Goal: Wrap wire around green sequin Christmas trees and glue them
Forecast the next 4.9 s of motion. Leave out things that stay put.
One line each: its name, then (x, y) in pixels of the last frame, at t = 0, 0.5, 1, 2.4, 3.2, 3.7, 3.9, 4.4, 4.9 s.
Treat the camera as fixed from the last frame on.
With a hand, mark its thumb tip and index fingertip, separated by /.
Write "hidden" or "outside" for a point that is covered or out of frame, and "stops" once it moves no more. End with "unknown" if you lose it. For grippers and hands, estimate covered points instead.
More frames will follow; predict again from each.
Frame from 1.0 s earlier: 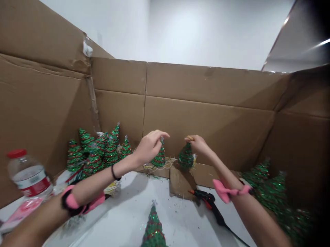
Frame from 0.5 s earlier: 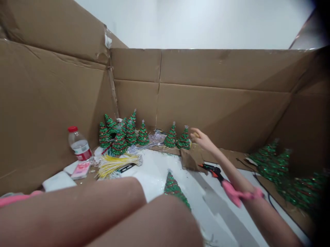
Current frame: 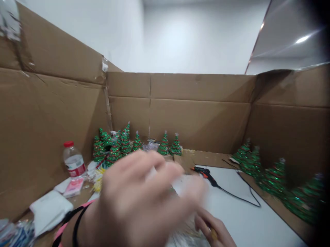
wooden-handled awl: (213, 233) (218, 229) (202, 243) (135, 172) (163, 163) (205, 205) (209, 201) (212, 215) (217, 209)
small bunch of gold wires: hidden hidden hidden hidden (147, 164) (189, 188) stops
left hand: (165, 184)/(179, 176) (154, 176)/(144, 187) (154, 186)/(153, 181) (132, 169)/(132, 168) (131, 170)/(131, 169) (133, 168)/(134, 168) (145, 165)/(146, 165) (167, 159)/(169, 155) (159, 157)/(161, 153)
right hand: (197, 214)/(186, 207) (205, 211)/(199, 209) (193, 227)/(195, 238) (136, 168)/(135, 167) (165, 161)/(163, 162) (206, 201)/(201, 204) (211, 202)/(205, 202) (214, 213)/(212, 214) (221, 207)/(217, 209)

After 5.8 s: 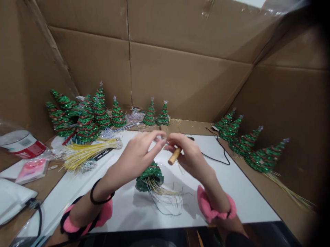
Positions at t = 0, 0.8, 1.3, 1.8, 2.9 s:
wooden-handled awl: (174, 156) (194, 150) (194, 142) (241, 134) (177, 149)
single thin gold wire: hidden (169, 146) (169, 139) (188, 131) (161, 141)
left hand: (165, 141)/(166, 136) (167, 146)/(165, 152) (169, 139)/(163, 145) (160, 142)/(155, 148) (160, 136)/(157, 146)
right hand: (169, 146)/(165, 141) (170, 144)/(172, 146) (173, 132)/(167, 132) (224, 113)/(223, 104) (164, 137)/(162, 145)

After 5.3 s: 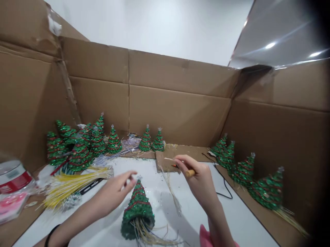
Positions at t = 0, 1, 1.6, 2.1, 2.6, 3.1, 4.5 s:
green sequin tree with wires trailing from its base: (138, 209) (148, 167) (145, 184) (148, 196) (148, 195) (143, 200) (140, 202)
wooden-handled awl: (189, 174) (204, 177) hidden hidden hidden (162, 200) (149, 208)
single thin gold wire: (171, 159) (181, 162) hidden hidden hidden (151, 195) (171, 216)
left hand: (134, 184)/(133, 176) (142, 185)/(132, 152) (133, 195)/(148, 205) (138, 207)/(153, 214) (134, 204)/(139, 195) (137, 200)/(135, 196) (129, 208)/(133, 211)
right hand: (176, 160)/(174, 165) (186, 164)/(183, 165) unknown

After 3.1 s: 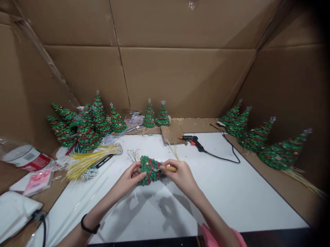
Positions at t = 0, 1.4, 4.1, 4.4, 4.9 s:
green sequin tree with wires trailing from its base: (152, 170) (149, 171) hidden (157, 177) (156, 176)
wooden-handled awl: (171, 169) (158, 176) (174, 243) (181, 194) (176, 184)
single thin gold wire: (159, 165) (184, 181) hidden (172, 175) (168, 173)
left hand: (146, 170)/(144, 167) (139, 177)/(144, 179) unknown
right hand: (162, 169)/(162, 170) (164, 174)/(157, 160) (152, 214)/(146, 187) (179, 182)/(175, 174) (176, 172)/(173, 176)

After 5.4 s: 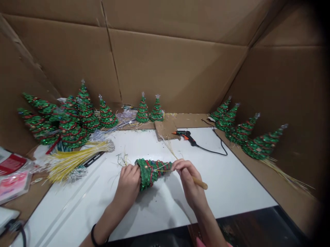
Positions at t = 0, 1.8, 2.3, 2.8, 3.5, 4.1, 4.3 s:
green sequin tree with wires trailing from its base: (151, 172) (151, 171) (150, 172) (142, 172) (150, 172) (148, 173) (147, 173)
wooden-handled awl: (199, 183) hidden hidden (153, 199) (179, 191) (167, 179) (163, 180)
single thin gold wire: (164, 167) (162, 167) (162, 167) (161, 169) (160, 171) (158, 169) (155, 170)
left hand: (137, 175)/(142, 177) (138, 175)/(141, 174) (138, 174)/(142, 173) (139, 175)/(142, 175) (138, 173)/(141, 175) (135, 172)/(136, 178) (130, 173)/(132, 178)

